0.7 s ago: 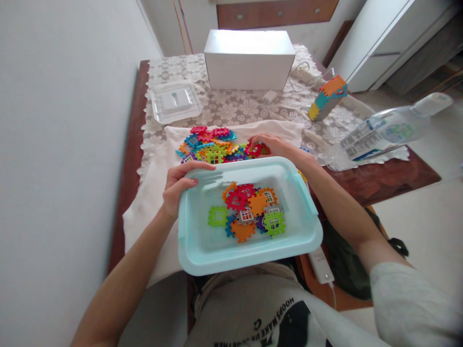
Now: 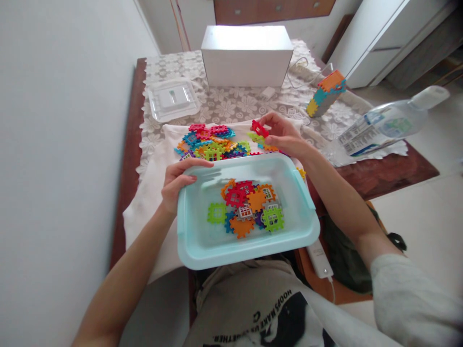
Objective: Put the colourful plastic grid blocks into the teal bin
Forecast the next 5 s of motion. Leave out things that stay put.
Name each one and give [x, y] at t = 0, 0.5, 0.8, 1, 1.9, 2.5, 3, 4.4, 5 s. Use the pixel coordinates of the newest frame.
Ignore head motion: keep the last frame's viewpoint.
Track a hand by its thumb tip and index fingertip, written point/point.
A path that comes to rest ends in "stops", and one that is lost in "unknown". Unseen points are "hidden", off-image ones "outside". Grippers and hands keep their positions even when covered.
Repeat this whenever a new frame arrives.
red and green grid blocks: [258, 132] [241, 197] [238, 199] [238, 200] [238, 198] [237, 197] [236, 198] [233, 201] [233, 200]
light blue and green grid blocks: hidden hidden hidden [252, 146] [254, 142] [258, 161] [263, 167] [254, 190] [254, 190]
dark blue and yellow grid blocks: hidden hidden hidden hidden hidden [242, 150] [242, 150] [250, 149] [262, 133]
right hand: [262, 144]/[256, 130] [268, 134]/[243, 138] [247, 161]/[240, 153] [246, 155]/[244, 150] [252, 137]/[254, 130] [257, 154]/[252, 140] [260, 161]/[254, 148] [248, 150]/[249, 144] [262, 127]/[265, 117]

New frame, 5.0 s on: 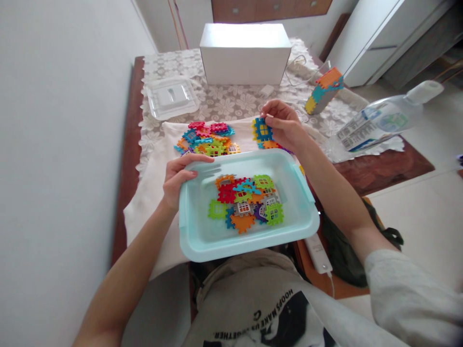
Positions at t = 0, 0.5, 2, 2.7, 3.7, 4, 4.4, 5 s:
light blue and green grid blocks: [255, 185] [255, 184] [246, 182] [244, 182] hidden hidden hidden hidden
dark blue and yellow grid blocks: [262, 129] [263, 160] [258, 181] [260, 179] [263, 176] stops
grey window block: hidden hidden [265, 142] [239, 206] stops
red grid block: hidden hidden hidden hidden [258, 186] [252, 191] [252, 191] [247, 194]
red grid block: hidden hidden hidden hidden [245, 145] [244, 147] [257, 132] [267, 201]
right hand: [261, 123]/[265, 113] [260, 153]/[257, 141] [267, 139]/[270, 129] [240, 162]/[238, 157] [271, 116]/[253, 130] [241, 158]/[239, 150] [248, 137]/[250, 136] [257, 130]/[245, 135]

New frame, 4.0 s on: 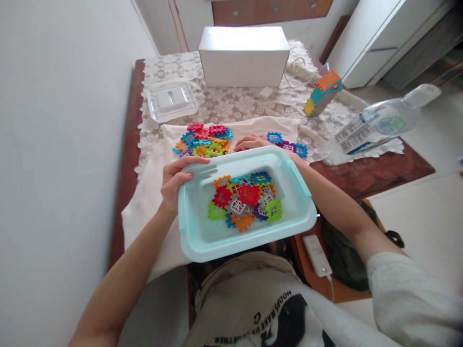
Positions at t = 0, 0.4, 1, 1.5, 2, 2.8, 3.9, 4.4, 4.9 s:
red grid block: [249, 195] [249, 195] [244, 197] [244, 198] [243, 198] [243, 203] [237, 206] stops
red grid block: [242, 149] [255, 135] [264, 205] stops
yellow window block: hidden hidden [236, 149] [239, 149] [251, 135] [216, 208] stops
right hand: [239, 161]/[237, 152] [246, 140]/[248, 139] [254, 133]/[242, 138] [243, 160]/[241, 152] [253, 135]/[252, 122] [237, 160]/[241, 154] [255, 149]/[260, 146] [257, 148]/[255, 143] [260, 145]/[252, 146]

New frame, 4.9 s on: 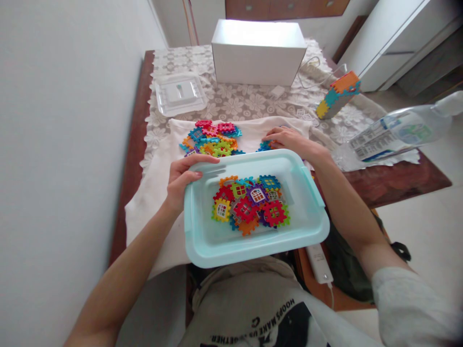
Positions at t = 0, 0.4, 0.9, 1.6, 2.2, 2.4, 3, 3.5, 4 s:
orange and blue grid blocks: [268, 146] [272, 147] [273, 147] [277, 126] [282, 152] [283, 154] [280, 152] [277, 149] [279, 153]
right hand: [269, 145]/[260, 146] [269, 156]/[261, 152] [270, 155]/[265, 153] [268, 133]/[275, 122] [280, 167]/[281, 155] [281, 165]/[279, 160] [278, 156]/[280, 161] [273, 151]/[268, 157] [276, 157]/[276, 161]

